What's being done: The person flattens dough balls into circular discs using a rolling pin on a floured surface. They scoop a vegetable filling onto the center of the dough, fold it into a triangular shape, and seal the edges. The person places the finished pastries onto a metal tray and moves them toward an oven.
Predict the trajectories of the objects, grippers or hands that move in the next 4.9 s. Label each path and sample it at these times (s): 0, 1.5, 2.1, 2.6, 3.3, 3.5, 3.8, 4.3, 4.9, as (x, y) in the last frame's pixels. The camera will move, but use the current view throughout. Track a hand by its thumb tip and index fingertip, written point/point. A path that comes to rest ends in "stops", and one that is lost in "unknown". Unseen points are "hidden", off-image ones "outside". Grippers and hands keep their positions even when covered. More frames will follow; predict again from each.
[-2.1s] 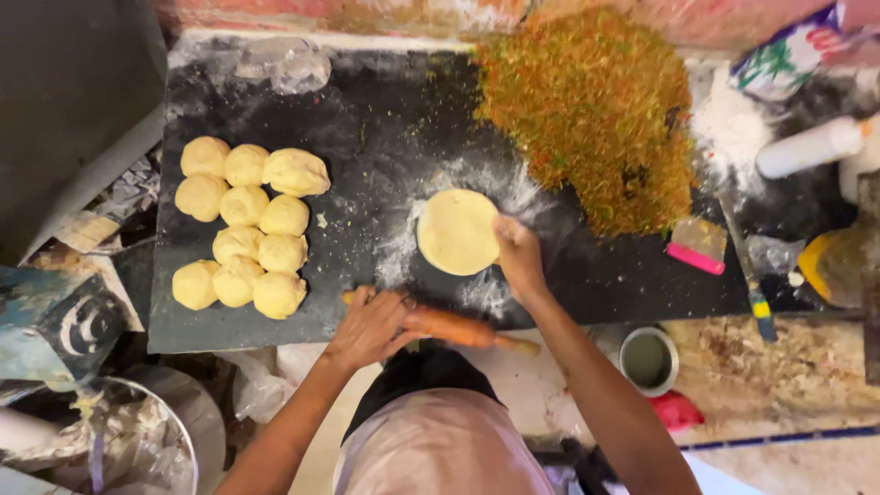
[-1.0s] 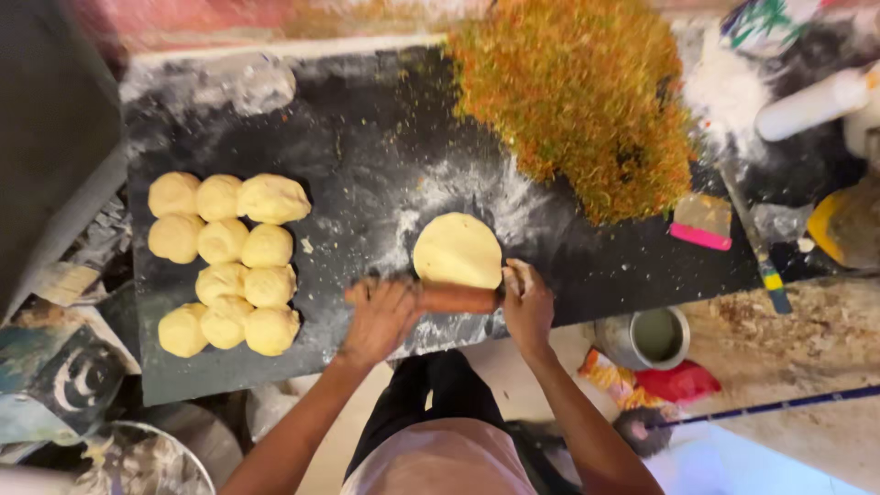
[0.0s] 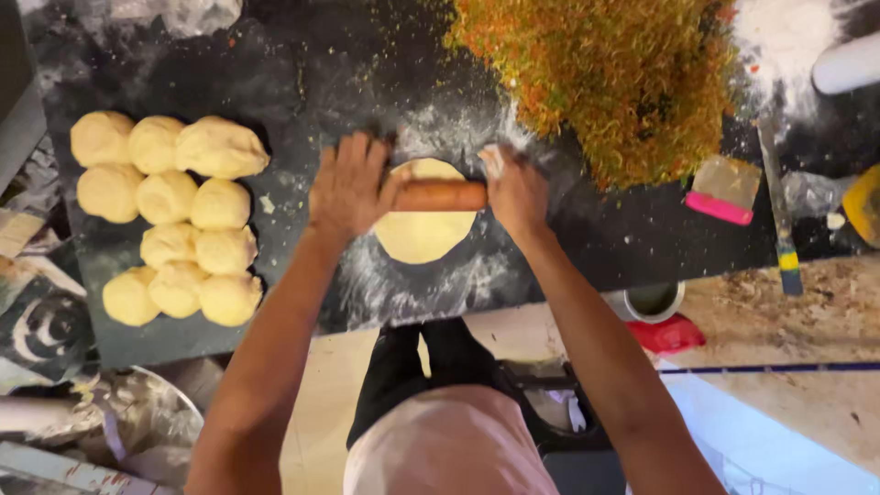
wooden rolling pin: (429, 195) (414, 280) (390, 262) (344, 227) (346, 235) (344, 226) (425, 206) (483, 125) (500, 190)
flattened dough disc: (425, 216) (425, 216) (425, 216) (471, 230) (473, 220) (473, 219) (488, 194) stops
left hand: (408, 176)/(382, 155) (380, 300)/(363, 279) (364, 284)/(341, 269) (346, 269)/(304, 262) (345, 278)/(304, 269) (343, 271)/(297, 255) (400, 247)/(375, 206) (463, 69)/(428, 73) (492, 197)/(461, 121)
right hand: (489, 162)/(486, 152) (371, 140)/(352, 92) (417, 1)/outside (470, 204)/(458, 162) (510, 195)/(501, 183) (511, 241)/(511, 220) (515, 222)/(509, 199) (542, 76)/(539, 65) (572, 164)/(573, 151)

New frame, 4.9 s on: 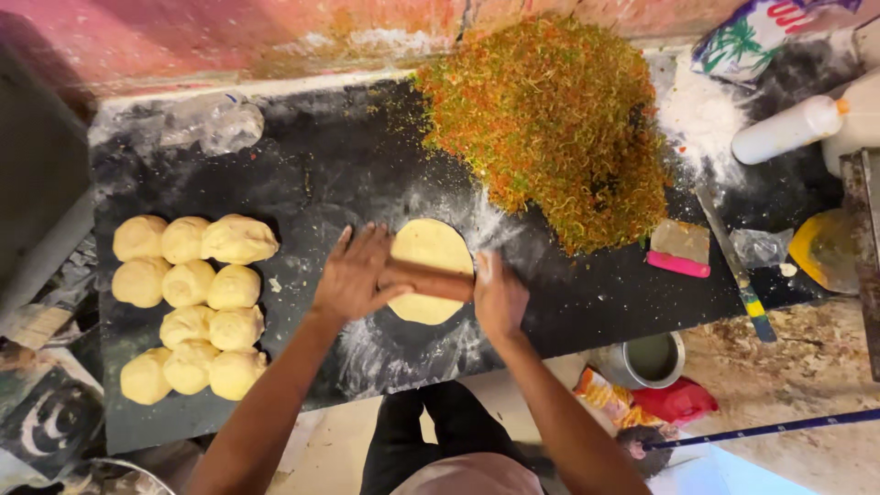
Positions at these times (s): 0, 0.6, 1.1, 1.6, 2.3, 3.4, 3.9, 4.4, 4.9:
wooden rolling pin: (424, 281) (423, 357) (401, 393) (419, 282) (415, 357) (423, 339) (413, 301) (417, 354) (380, 300)
flattened dough disc: (428, 267) (426, 263) (388, 313) stops
left hand: (413, 286)/(389, 231) (384, 368)/(386, 343) (373, 404)/(372, 365) (390, 254)/(372, 238) (392, 375)/(375, 344) (399, 362)/(376, 343) (386, 291)/(356, 249) (384, 370)/(372, 349) (346, 294)/(322, 279)
right hand: (481, 259)/(481, 249) (436, 222)/(444, 208) (431, 309)/(443, 291) (471, 249)/(466, 242) (466, 351)/(467, 346) (477, 310)/(477, 306) (463, 266)/(463, 259) (473, 349)/(470, 338) (430, 265)/(432, 258)

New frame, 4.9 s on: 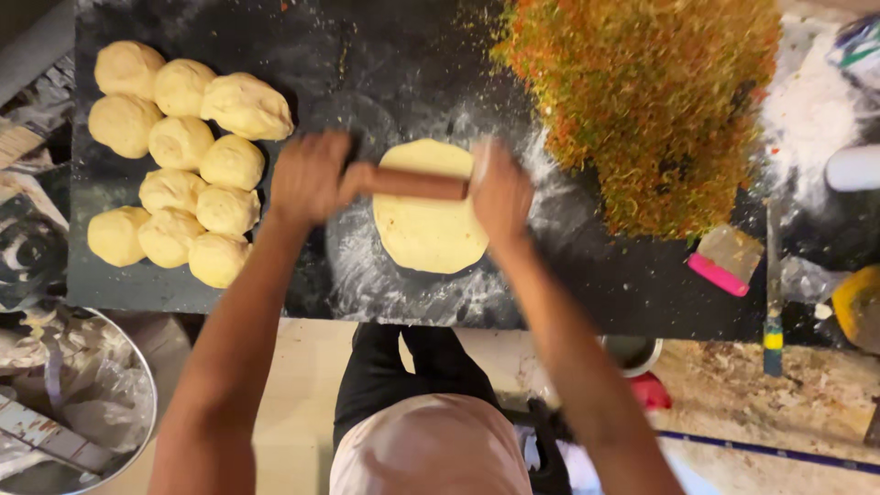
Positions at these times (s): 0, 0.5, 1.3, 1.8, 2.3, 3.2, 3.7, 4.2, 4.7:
wooden rolling pin: (410, 183) (388, 176) (321, 115) stops
flattened dough disc: (430, 208) (430, 208) (492, 230) (392, 185) (385, 145) (442, 166) (465, 200) stops
left hand: (374, 167)/(343, 142) (359, 213)/(321, 193) (446, 211)/(448, 199) (379, 173)/(379, 144) (391, 156)/(384, 130) (448, 148)/(463, 124) (409, 231)/(427, 199) (418, 151)/(412, 106) (484, 37)/(445, 16)
right hand: (479, 150)/(482, 142) (508, 211)/(528, 183) (520, 211)/(506, 187) (798, 75)/(799, 61) (879, 43)/(872, 42) (496, 156)/(495, 131) (433, 275)/(444, 220) (557, 171)/(616, 133) (618, 126)/(645, 110)

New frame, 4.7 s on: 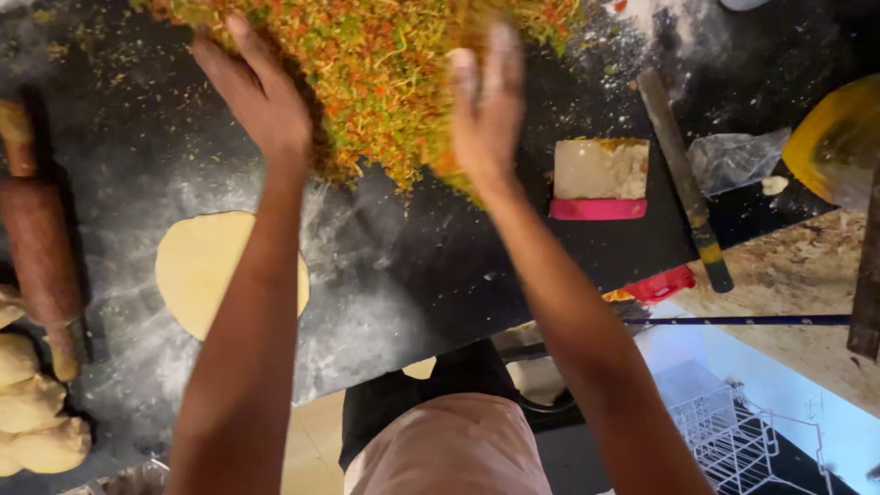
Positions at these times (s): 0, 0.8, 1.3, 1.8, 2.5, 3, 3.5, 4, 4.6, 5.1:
handful of vegetable filling: hidden hidden hidden hidden hidden hidden (574, 25) (485, 67) (273, 180) (256, 166)
left hand: (242, 33)/(196, 21) (332, 100)/(267, 70) (330, 97)/(266, 68) (337, 76)/(265, 41) (403, 147)/(375, 60) (451, 85)/outside (379, 219)/(331, 110) (166, 245)/(189, 179) (122, 212)/(180, 141) (136, 206)/(179, 136)
right hand: (463, 65)/(495, 25) (511, 34)/outside outside outside (427, 229)/(473, 89) (452, 108)/(447, 54) (566, 33)/(582, 5) (512, 36)/(479, 17) (222, 231)/(184, 187) (226, 211)/(183, 158)

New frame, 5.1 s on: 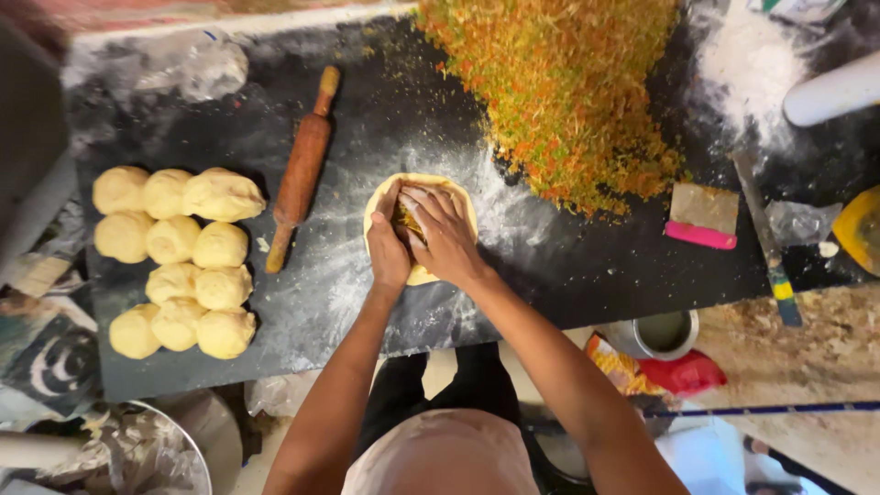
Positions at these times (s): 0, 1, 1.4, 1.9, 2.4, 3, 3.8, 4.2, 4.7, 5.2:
flattened dough disc: (422, 228) (422, 228) (422, 228) (422, 228) (422, 228) (422, 228) (442, 234) (446, 236) (430, 242) (422, 249)
handful of vegetable filling: (411, 223) (442, 236) (442, 236) (420, 235) (446, 231) (467, 187) (451, 233) (449, 238) (428, 248) (413, 231)
left hand: (375, 215)/(397, 187) (430, 216)/(422, 186) (416, 224)/(420, 205) (404, 213)/(416, 203) (426, 204)/(428, 186) outside (403, 216)/(395, 213) (407, 222)/(410, 217) (385, 227)/(388, 220) (407, 246)/(409, 238)
right hand: (408, 238)/(405, 198) (585, 198)/(603, 183) (586, 197)/(573, 202) (424, 225)/(428, 200) (463, 194)/(459, 176) outside (485, 241)/(486, 232) (492, 240)/(491, 229) (480, 249)/(476, 239) (425, 258)/(425, 244)

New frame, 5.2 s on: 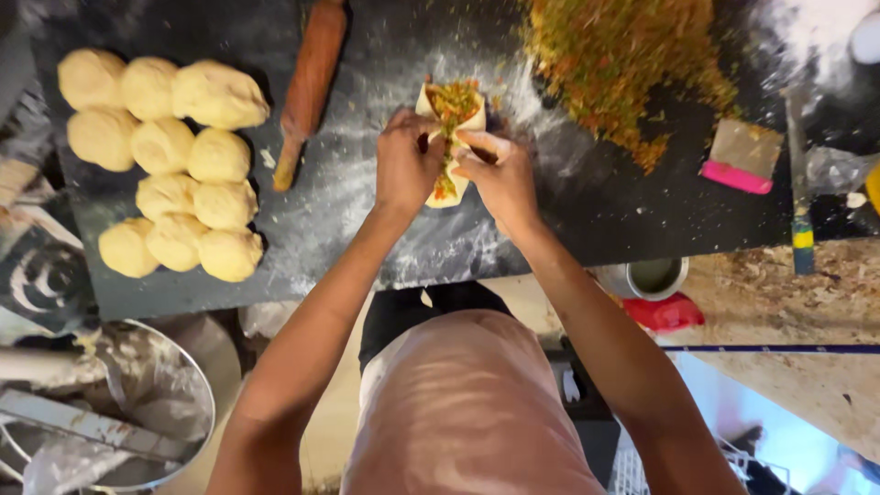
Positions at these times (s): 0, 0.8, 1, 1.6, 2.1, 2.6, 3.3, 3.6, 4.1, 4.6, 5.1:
flattened dough disc: (448, 143) (439, 133) (435, 129) (431, 129) (432, 127) (432, 125) (436, 135) (444, 137) stops
handful of vegetable filling: (450, 117) (426, 82) (417, 74) (421, 69) (414, 70) (417, 62) (437, 81) (446, 90) (445, 106) stops
left hand: (437, 138)/(439, 128) (431, 139)/(421, 108) (426, 136)/(401, 87) (425, 129)/(382, 79) (422, 125)/(417, 110) (421, 121)/(418, 109) (415, 122)/(411, 99) (423, 128)/(427, 115) (425, 134)/(423, 79) (428, 129)/(442, 93) (429, 131)/(441, 89)
right hand: (458, 154)/(457, 136) (453, 105)/(445, 85) (430, 121)/(423, 91) (431, 118)/(430, 105) (428, 122)/(425, 80) (429, 95)/(417, 81) (466, 127)/(424, 114) (468, 76)/(449, 61) (457, 111)/(453, 101) (491, 134)/(457, 110) (476, 102)/(471, 94)

